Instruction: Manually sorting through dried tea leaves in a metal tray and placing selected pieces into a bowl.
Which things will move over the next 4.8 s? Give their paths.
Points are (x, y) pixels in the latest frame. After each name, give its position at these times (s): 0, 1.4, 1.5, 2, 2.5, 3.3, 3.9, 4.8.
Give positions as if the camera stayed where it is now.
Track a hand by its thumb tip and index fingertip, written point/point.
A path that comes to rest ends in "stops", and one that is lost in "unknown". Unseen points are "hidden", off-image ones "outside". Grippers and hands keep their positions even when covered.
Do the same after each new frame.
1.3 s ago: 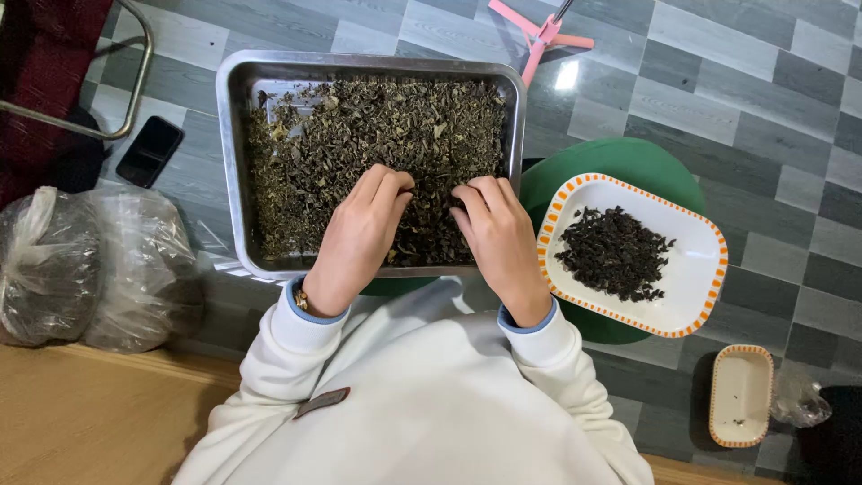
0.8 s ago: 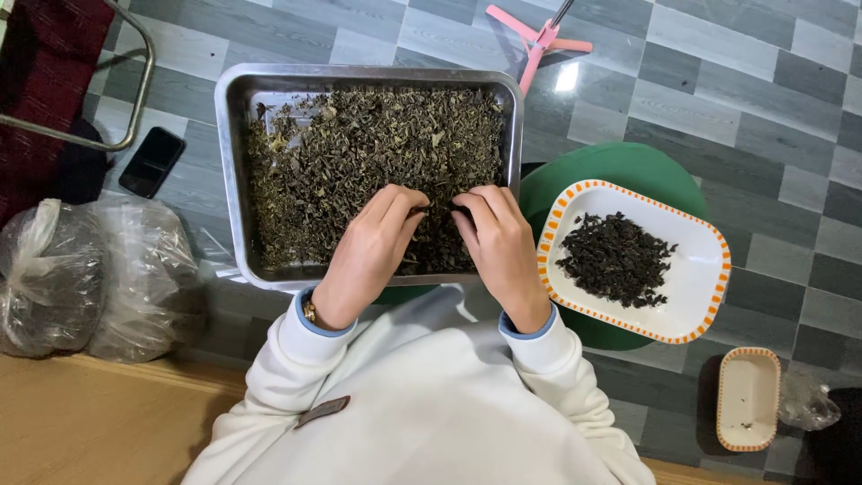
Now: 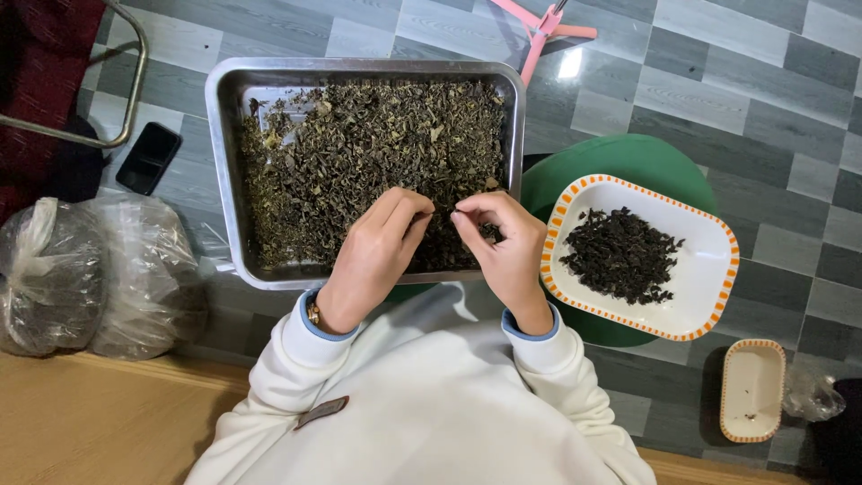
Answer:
left hand: (424, 213)/(432, 210) (416, 212)/(414, 201) (416, 211)/(414, 200) (440, 211)/(441, 207) (455, 238)/(457, 237) (398, 227)/(373, 146) (355, 118)/(359, 88) (377, 134)/(373, 126)
right hand: (457, 209)/(459, 207) (448, 206)/(451, 204) (448, 204)/(450, 207) (451, 208)/(449, 213) (503, 232)/(501, 235) (613, 261)/(623, 255) (610, 260)/(621, 251) (599, 256)/(612, 248)

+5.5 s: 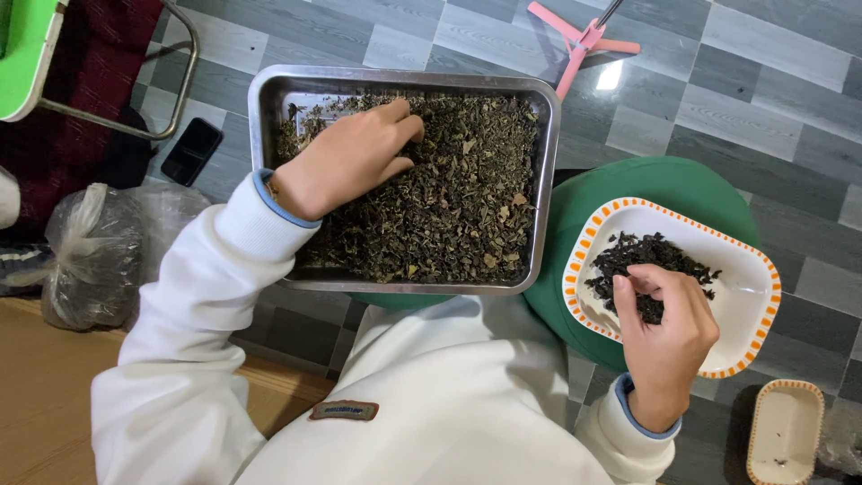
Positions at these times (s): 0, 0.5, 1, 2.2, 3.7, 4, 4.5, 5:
left hand: (403, 161)/(404, 135) (405, 156)/(409, 143) (408, 151)/(412, 142) (517, 257)/(534, 249) (459, 259)/(463, 198) (413, 245)/(411, 171) (384, 224)/(396, 176) (374, 213)/(373, 171)
right hand: (622, 280)/(636, 274) (621, 281)/(635, 272) (596, 273)/(603, 269) (552, 270)/(567, 251) (624, 287)/(645, 270) (452, 275)/(467, 229) (409, 232)/(413, 186) (404, 221)/(390, 181)

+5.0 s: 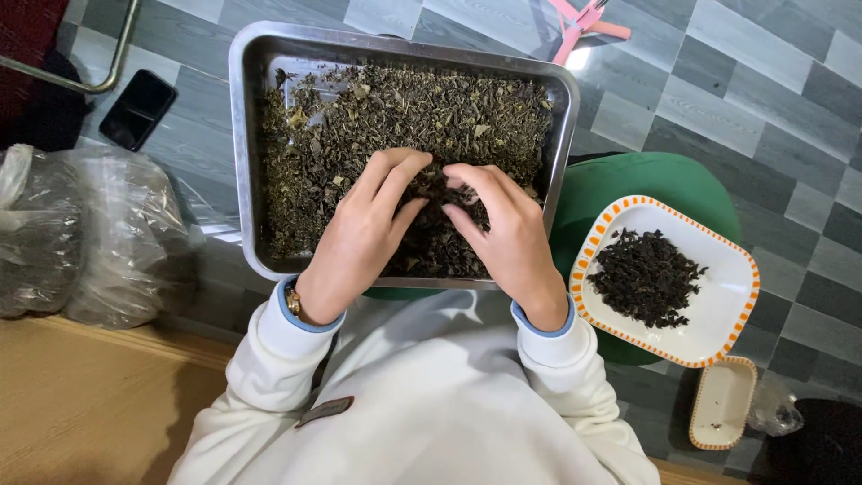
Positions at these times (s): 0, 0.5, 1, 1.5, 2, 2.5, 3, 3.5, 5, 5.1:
left hand: (419, 196)/(432, 153) (419, 188)/(417, 164) (422, 198)/(414, 189) (445, 203)/(441, 200) (437, 199)/(440, 197) (444, 202)/(441, 203) (451, 197)/(448, 195) (464, 208)/(463, 205) (435, 224)/(442, 213) (431, 223)/(435, 212)
right hand: (449, 205)/(444, 164) (463, 203)/(462, 181) (466, 207)/(471, 194) (470, 214)/(475, 203) (468, 220)/(478, 210) (469, 214)/(475, 212) (482, 212)/(487, 211) (504, 218)/(505, 216) (625, 264)/(645, 252) (637, 268)/(660, 253)

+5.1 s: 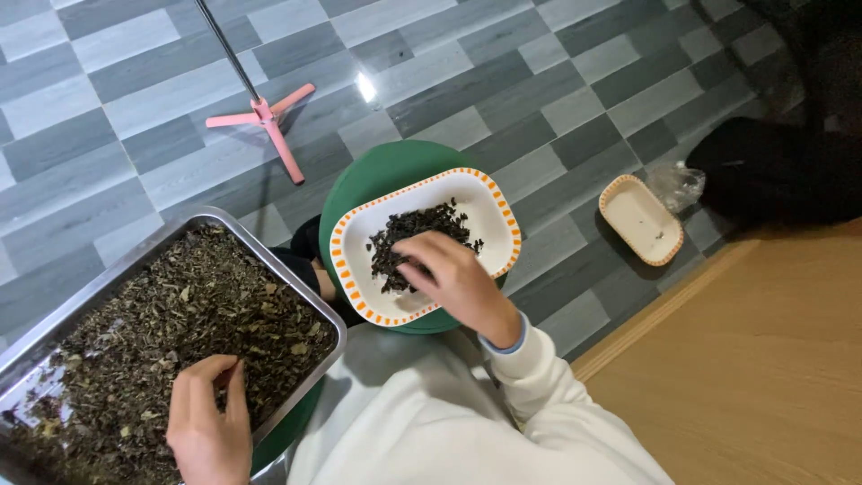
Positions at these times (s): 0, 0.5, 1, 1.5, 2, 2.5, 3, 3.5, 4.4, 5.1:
left hand: (240, 372)/(228, 366) (245, 371)/(234, 365) (229, 360)/(219, 358) (207, 390)/(203, 389) (198, 408)/(214, 383) (214, 384)/(211, 377) (237, 378)/(245, 373) (252, 362)/(211, 356) (220, 375)/(144, 352) (195, 388)/(132, 346)
right hand: (402, 267)/(397, 247) (369, 305)/(364, 287) (283, 356)/(270, 344) (234, 368)/(220, 374) (259, 361)/(259, 369) (269, 348)/(261, 353) (260, 366)/(260, 367) (328, 322)/(313, 324) (246, 359)/(194, 305) (238, 352)/(185, 331)

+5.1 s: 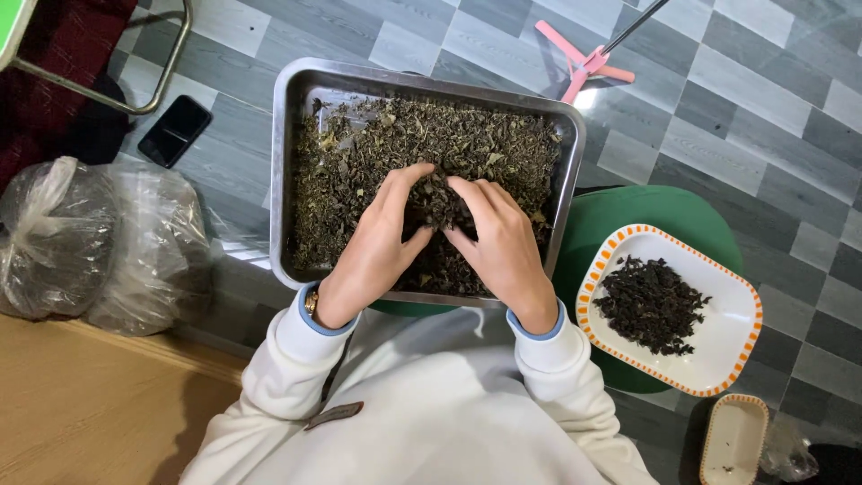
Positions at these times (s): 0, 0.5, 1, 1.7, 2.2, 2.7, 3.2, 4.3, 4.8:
small clump of dried tea leaves: hidden hidden hidden hidden hidden (461, 206) (464, 195) (430, 152) (440, 162)
left hand: (423, 228)/(432, 159) (425, 210)/(435, 163) (429, 219)/(419, 181) (433, 231)/(440, 164) (430, 225)/(442, 179) (465, 245)/(449, 180) (465, 235)/(435, 168) (406, 163)/(421, 127) (420, 167)/(439, 134)
right hand: (449, 227)/(446, 179) (452, 217)/(445, 171) (464, 235)/(486, 190) (456, 225)/(457, 190) (456, 219)/(454, 190) (463, 217)/(465, 189) (456, 202)/(457, 176) (464, 196)/(468, 188) (484, 191)/(485, 190)

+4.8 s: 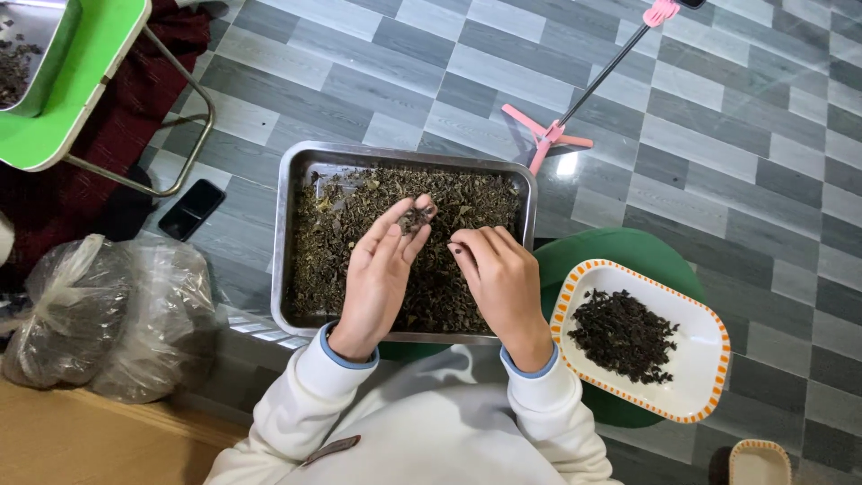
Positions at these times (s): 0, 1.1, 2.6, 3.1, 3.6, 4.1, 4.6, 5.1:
small clump of dried tea leaves: (414, 220) (425, 245) (425, 244) hidden hidden hidden hidden hidden
left hand: (395, 225)/(412, 198) (402, 254)/(422, 224) (413, 256)/(423, 222) (401, 250)/(400, 224) (407, 285)/(392, 262) (408, 277)/(396, 249) (426, 274)/(428, 256) (428, 272)/(428, 270)
right hand: (452, 241)/(453, 240) (444, 241)/(442, 230) (669, 355)/(676, 326) (588, 310)/(589, 315) (441, 276)/(444, 254) (436, 269)/(435, 258) (435, 268)/(432, 257) (436, 271)/(428, 259)

